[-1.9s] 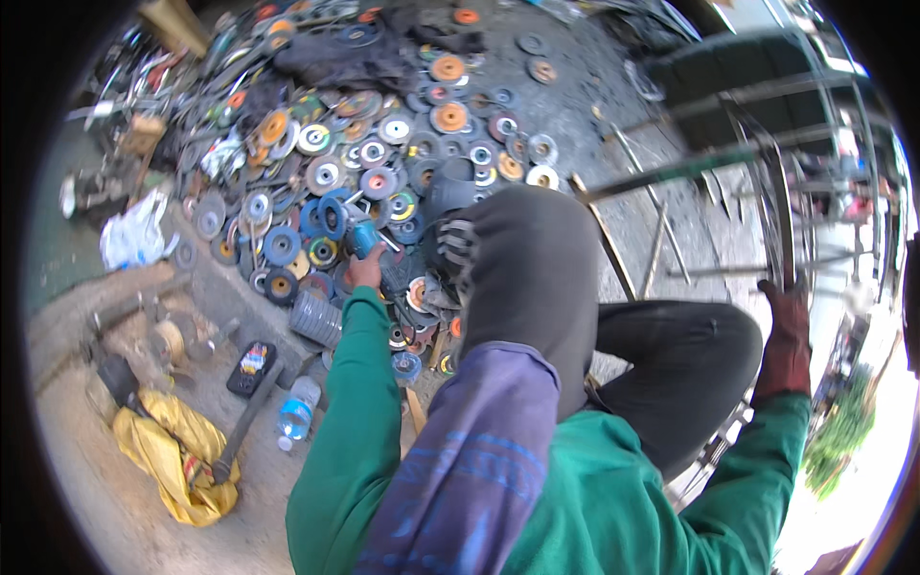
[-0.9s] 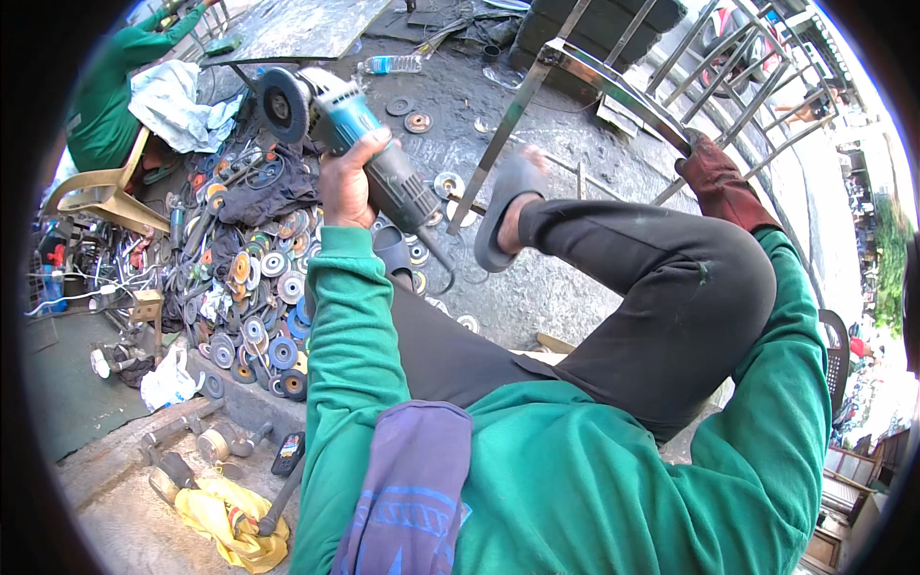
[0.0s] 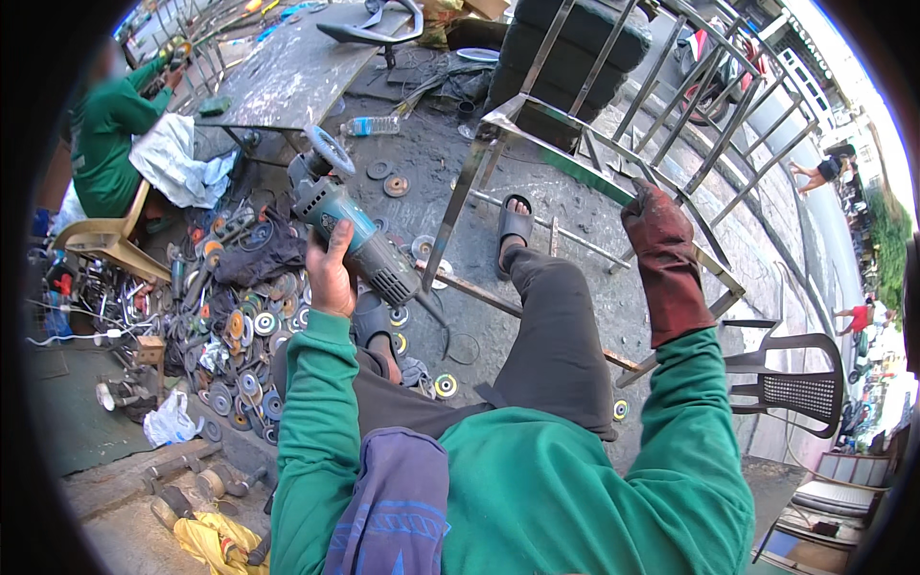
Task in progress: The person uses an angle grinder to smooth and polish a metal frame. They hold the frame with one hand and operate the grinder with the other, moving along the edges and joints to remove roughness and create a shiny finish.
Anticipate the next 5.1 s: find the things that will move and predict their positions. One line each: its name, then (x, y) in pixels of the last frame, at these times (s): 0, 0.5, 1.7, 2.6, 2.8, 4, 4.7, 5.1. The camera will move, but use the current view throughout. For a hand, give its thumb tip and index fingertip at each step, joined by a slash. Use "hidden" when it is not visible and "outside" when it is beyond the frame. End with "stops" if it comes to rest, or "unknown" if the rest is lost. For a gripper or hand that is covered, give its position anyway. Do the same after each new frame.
teal angle grinder: (346, 227) (365, 259) (349, 279) (421, 244) (420, 246) (425, 254) (447, 232) (446, 233)
steel tube frame: (618, 155) (639, 169) (631, 177) (627, 162) stops
left hand: (341, 228)/(338, 210) (373, 260)/(378, 242) (334, 274)/(348, 249) (448, 259)/(438, 238) (454, 264)/(442, 240) (463, 285)/(430, 249) (486, 270)/(440, 232) (485, 265)/(439, 220)
right hand: (633, 208)/(639, 185) (625, 217)/(627, 212) (643, 236)/(641, 229) (448, 342)/(440, 343) (448, 350)/(443, 353) (447, 300)/(404, 299) (450, 284)/(413, 269) (445, 278)/(422, 281)

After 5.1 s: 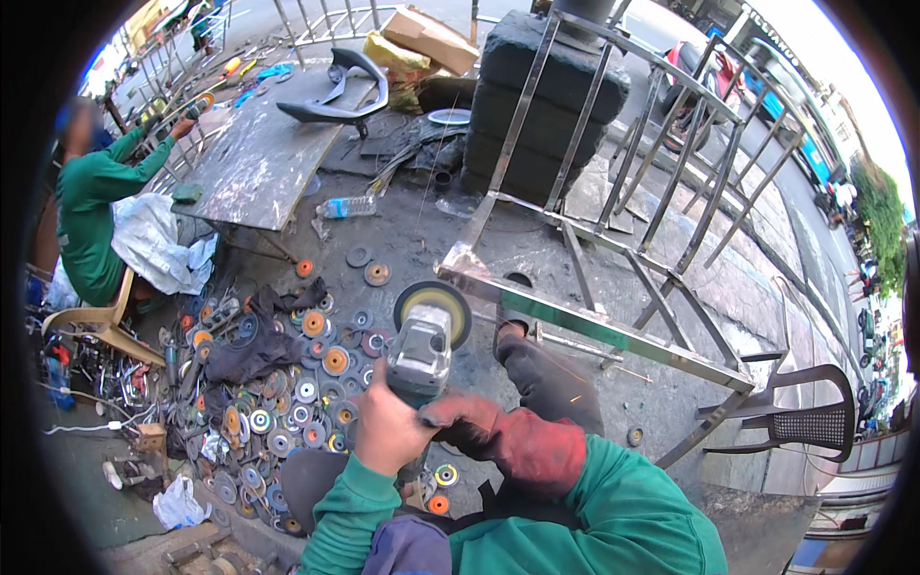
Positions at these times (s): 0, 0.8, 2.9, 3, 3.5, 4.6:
teal angle grinder: (420, 364) (454, 343) (431, 359) (431, 360) (440, 357) (438, 352)
right hand: (424, 409)/(402, 408) (461, 413)/(444, 416) (443, 420)/(406, 394) (442, 422)/(406, 396) (453, 414)/(415, 401) (465, 403)/(431, 404)

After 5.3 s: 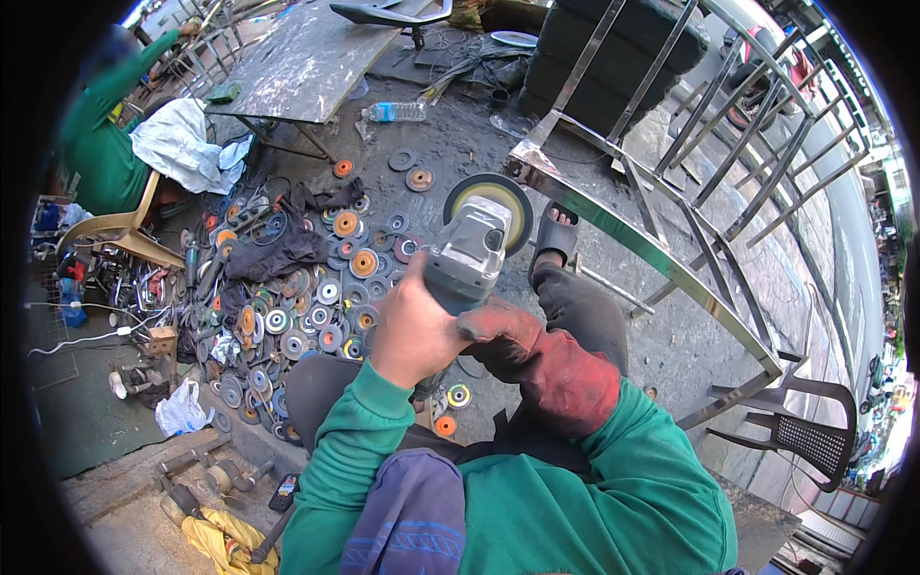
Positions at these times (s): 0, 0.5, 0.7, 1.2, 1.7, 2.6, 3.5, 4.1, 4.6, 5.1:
teal angle grinder: (467, 262) (474, 253) (479, 246) (477, 255) (478, 245) (474, 249) (477, 249) (480, 244) (471, 257) (473, 261)
left hand: (492, 320)/(448, 268) (510, 314)/(455, 256) (516, 309)/(459, 250) (506, 311)/(469, 254) (508, 312)/(468, 259) (509, 317)/(461, 266) (511, 313)/(461, 262) (517, 310)/(462, 259) (506, 316)/(462, 263) (508, 313)/(467, 260)
right hand: (459, 326)/(423, 305) (468, 318)/(429, 293) (473, 313)/(432, 291) (472, 318)/(434, 291) (470, 319)/(435, 295) (474, 325)/(440, 313) (475, 316)/(444, 307) (479, 318)/(438, 300) (473, 328)/(437, 307) (476, 324)/(440, 300)

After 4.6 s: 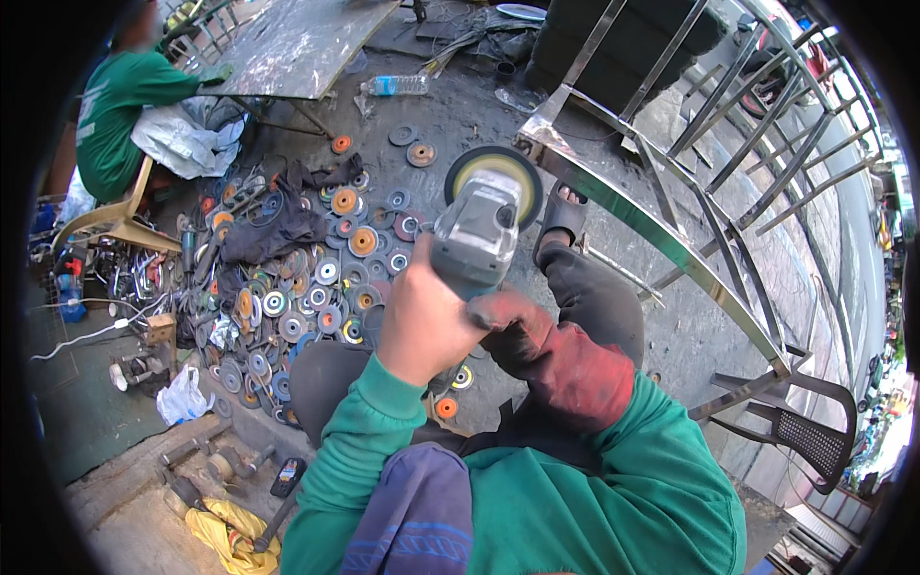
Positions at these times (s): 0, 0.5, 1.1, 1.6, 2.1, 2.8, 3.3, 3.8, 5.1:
teal angle grinder: (474, 241) (477, 247) (481, 237) (483, 241) (487, 240) (497, 236) (493, 232) (489, 234) (486, 249)
left hand: (511, 307)/(465, 248) (514, 305)/(471, 245) (526, 302)/(470, 244) (517, 306)/(474, 248) (530, 306)/(470, 250) (533, 311)/(472, 244) (529, 304)/(470, 245) (527, 301)/(473, 244) (527, 309)/(472, 247)
right hand: (476, 318)/(438, 295) (480, 315)/(442, 287) (474, 321)/(444, 277) (480, 313)/(447, 289) (484, 316)/(455, 305) (483, 320)/(451, 290) (480, 311)/(443, 275) (481, 316)/(449, 284) (483, 328)/(454, 300)

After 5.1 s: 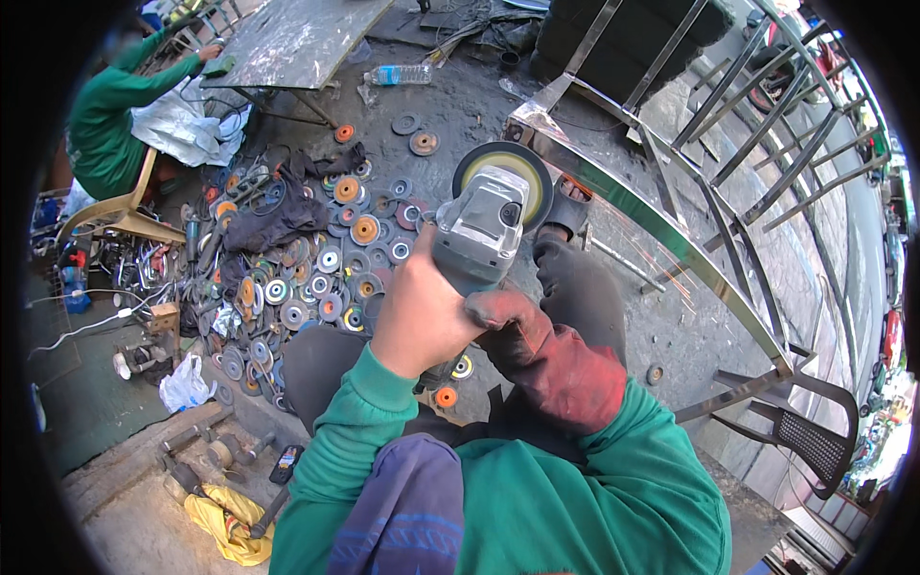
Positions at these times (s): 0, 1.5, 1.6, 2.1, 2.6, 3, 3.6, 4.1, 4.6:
teal angle grinder: (480, 236) (490, 217) (487, 229) (487, 216) (489, 212) (481, 226) (479, 231) (470, 237) (470, 225)
left hand: (520, 297)/(466, 235) (519, 292)/(469, 229) (517, 294)/(474, 229) (514, 292)/(475, 229) (516, 288)/(469, 230) (510, 301)/(464, 233) (504, 300)/(463, 240) (504, 303)/(459, 240) (501, 292)/(458, 231)
right hand: (476, 316)/(448, 288) (477, 307)/(441, 269) (478, 306)/(443, 270) (478, 297)/(441, 261) (474, 305)/(441, 263) (470, 301)/(429, 268) (470, 308)/(430, 268) (462, 308)/(426, 273) (462, 297)/(435, 268)

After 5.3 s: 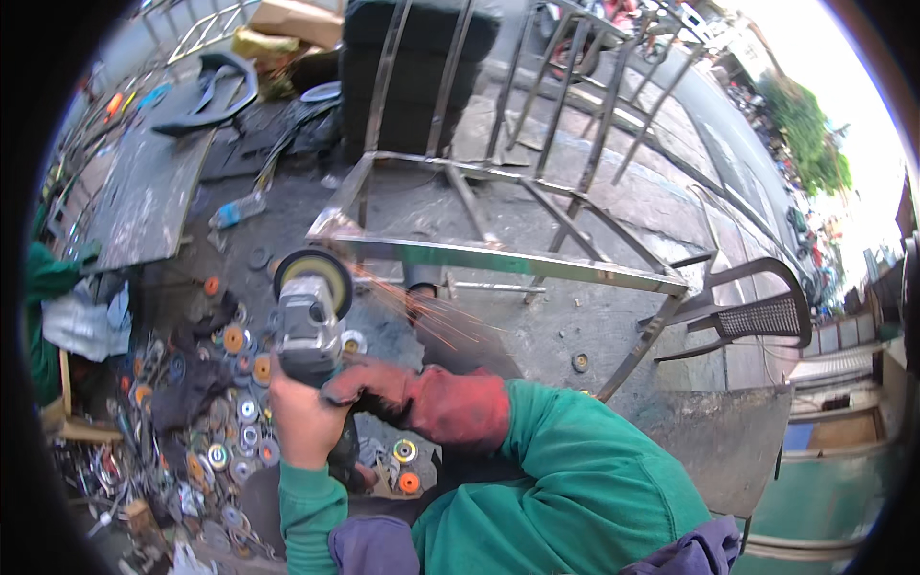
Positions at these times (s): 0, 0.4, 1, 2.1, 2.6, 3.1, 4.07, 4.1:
teal angle grinder: (309, 335) (320, 340) (319, 318) (286, 278) (288, 277) (292, 269) (280, 271) (271, 273)
left hand: (361, 377)/(313, 338) (372, 382)/(310, 357) (368, 363)/(316, 334) (344, 314)/(285, 289) (341, 311)/(286, 284) (341, 305)/(285, 279) (331, 301)/(281, 279) (326, 301)/(278, 279)
right hand: (338, 390)/(321, 386) (344, 402)/(307, 384) (343, 383)/(303, 366) (316, 333)/(286, 323) (319, 336)/(292, 327) (317, 321)/(292, 319) (323, 316)/(283, 312) (321, 319)/(283, 312)

